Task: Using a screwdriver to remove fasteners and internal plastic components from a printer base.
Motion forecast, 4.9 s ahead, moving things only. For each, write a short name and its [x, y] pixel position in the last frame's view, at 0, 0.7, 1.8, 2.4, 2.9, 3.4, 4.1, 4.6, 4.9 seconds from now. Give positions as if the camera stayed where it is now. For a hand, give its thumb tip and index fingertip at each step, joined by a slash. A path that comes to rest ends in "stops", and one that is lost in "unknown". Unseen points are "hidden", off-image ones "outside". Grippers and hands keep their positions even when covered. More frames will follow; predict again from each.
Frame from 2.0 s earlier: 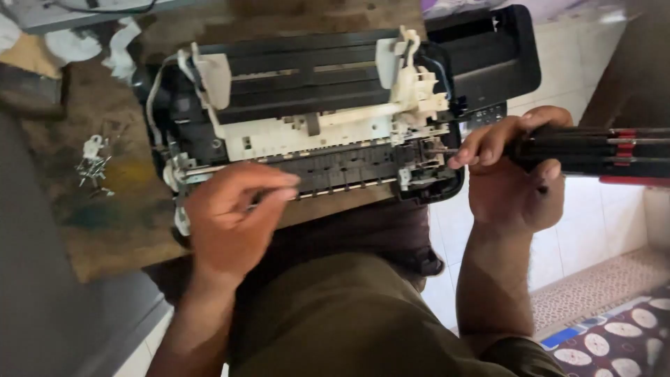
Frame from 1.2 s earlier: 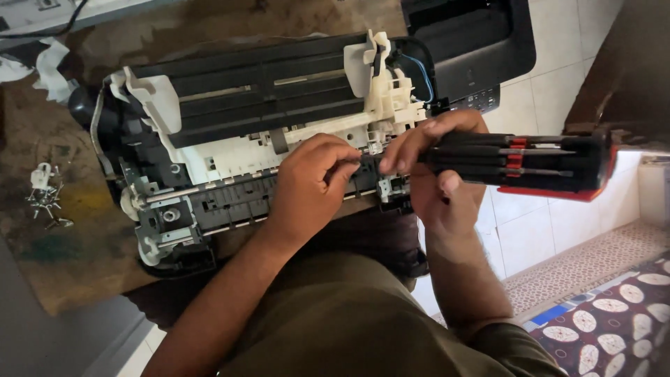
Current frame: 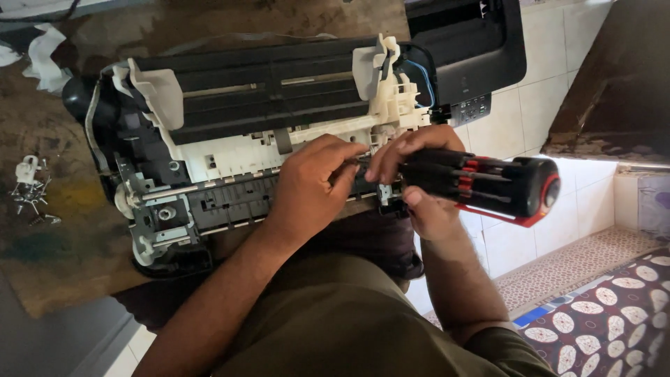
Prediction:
black and red multi-bit screwdriver: [473, 183] [508, 151] [487, 161] [481, 149] [488, 145] [487, 143] [473, 128] [480, 140] [480, 145]
left hand: [358, 159]/[365, 143] [358, 166]/[371, 145] [358, 166]/[369, 151] [357, 167]/[369, 154] [358, 169]/[372, 157] [408, 160]/[422, 130] [446, 172]/[461, 118] [455, 182]/[470, 130] [462, 175]/[476, 98]
right hand: [403, 192]/[406, 152] [456, 152]/[459, 121] [432, 154]/[442, 128] [424, 144]/[449, 116] [459, 159]/[483, 106] [440, 151]/[477, 122] [446, 151]/[507, 106] [434, 158]/[499, 120] [458, 161]/[477, 111]

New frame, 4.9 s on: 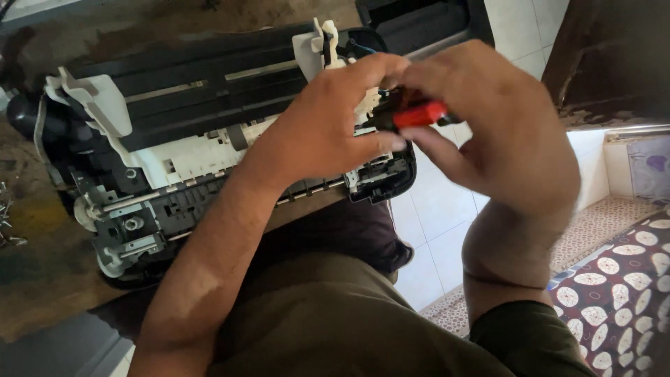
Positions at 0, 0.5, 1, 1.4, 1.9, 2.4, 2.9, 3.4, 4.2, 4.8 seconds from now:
black and red multi-bit screwdriver: [414, 111] [419, 91] [419, 97] [415, 87] [417, 96] [425, 103] [409, 102] [415, 101] [418, 102] [423, 101]
left hand: [406, 145]/[408, 66] [403, 148]/[413, 81] [409, 142]/[403, 91] [408, 139]/[405, 74] [390, 128]/[405, 82] [398, 126]/[419, 81] [392, 131]/[414, 74] [400, 136]/[410, 76] [396, 132]/[416, 54] [407, 130]/[411, 88]
right hand: [391, 129]/[398, 75] [380, 116]/[420, 49] [372, 129]/[417, 62] [373, 128]/[426, 48] [376, 121]/[421, 58] [407, 119]/[419, 56] [389, 128]/[404, 67] [378, 138]/[422, 65] [388, 122]/[420, 66] [385, 127]/[426, 45]

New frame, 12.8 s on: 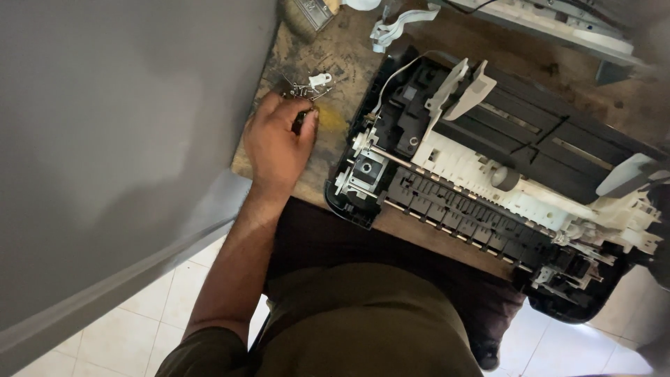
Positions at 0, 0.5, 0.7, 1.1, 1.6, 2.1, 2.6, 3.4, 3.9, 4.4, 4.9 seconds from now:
black and red multi-bit screwdriver: hidden hidden hidden hidden [658, 323] outside outside [641, 310] [652, 311] outside outside
small metal screw: hidden hidden [303, 118] [311, 154] [509, 267] [501, 245] [496, 236] [487, 237] stops
left hand: [316, 114]/[309, 106] [314, 108]/[311, 102] [297, 113]/[299, 109] [311, 156]/[313, 151] [481, 269]/[503, 257] [497, 244]/[502, 240] [493, 232]/[501, 232] [480, 236]/[486, 235] [480, 238]/[488, 236] [480, 232]/[495, 231] [479, 237]/[490, 236]

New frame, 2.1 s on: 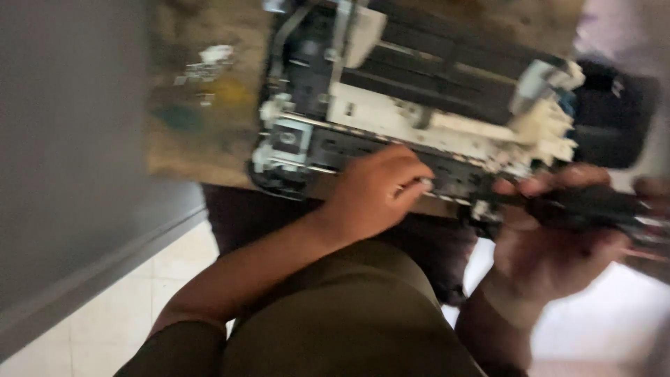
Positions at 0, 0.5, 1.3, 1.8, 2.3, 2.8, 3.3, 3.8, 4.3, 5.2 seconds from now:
black and red multi-bit screwdriver: [602, 213] [602, 216] [550, 210] [554, 208] [570, 203] [567, 207] [534, 224] [578, 205] outside [666, 255]
small metal screw: [429, 183] [422, 174] [418, 179] [418, 178] [418, 177] [416, 179] [414, 181] [412, 183] [530, 181] [539, 206]
left hand: [426, 183]/[429, 178] [419, 172]/[425, 169] [412, 180]/[416, 178] [411, 182]/[418, 177] [410, 175]/[422, 171] [410, 180]/[420, 177] [398, 185]/[410, 182] [409, 178]/[415, 163] [410, 179]/[417, 161] [412, 173]/[420, 169]
right hand: [616, 239]/[574, 182] [571, 230]/[612, 187] [533, 228]/[579, 173] [528, 226]/[573, 180] [534, 213]/[577, 169] [524, 216]/[566, 174] [488, 233]/[535, 183] [548, 213]/[572, 178] [662, 240]/outside [619, 242]/[662, 227]

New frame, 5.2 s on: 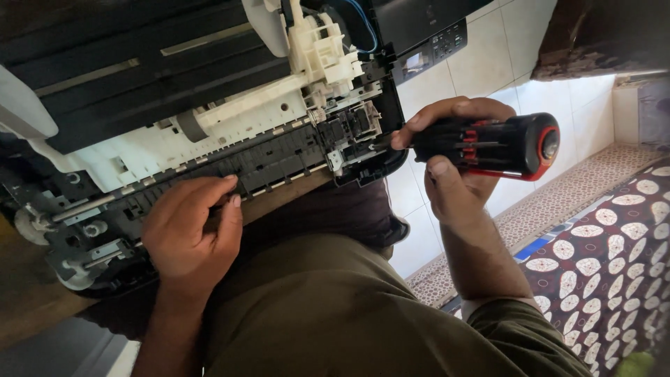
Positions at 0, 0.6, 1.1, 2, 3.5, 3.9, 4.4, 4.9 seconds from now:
black and red multi-bit screwdriver: [476, 146] [472, 149] [468, 149] [456, 158] [451, 150] [454, 145] [459, 138] [467, 143]
left hand: [231, 191]/[234, 183] [233, 191]/[234, 181] [233, 190]/[235, 181] [380, 143]/[401, 138] [423, 165]/[410, 148] [417, 152]/[423, 140] [423, 155]/[423, 128] [411, 156]/[418, 145]
right hand: [433, 155]/[460, 116] [427, 159]/[455, 120] [425, 161]/[449, 119] [449, 188]/[502, 118] unknown

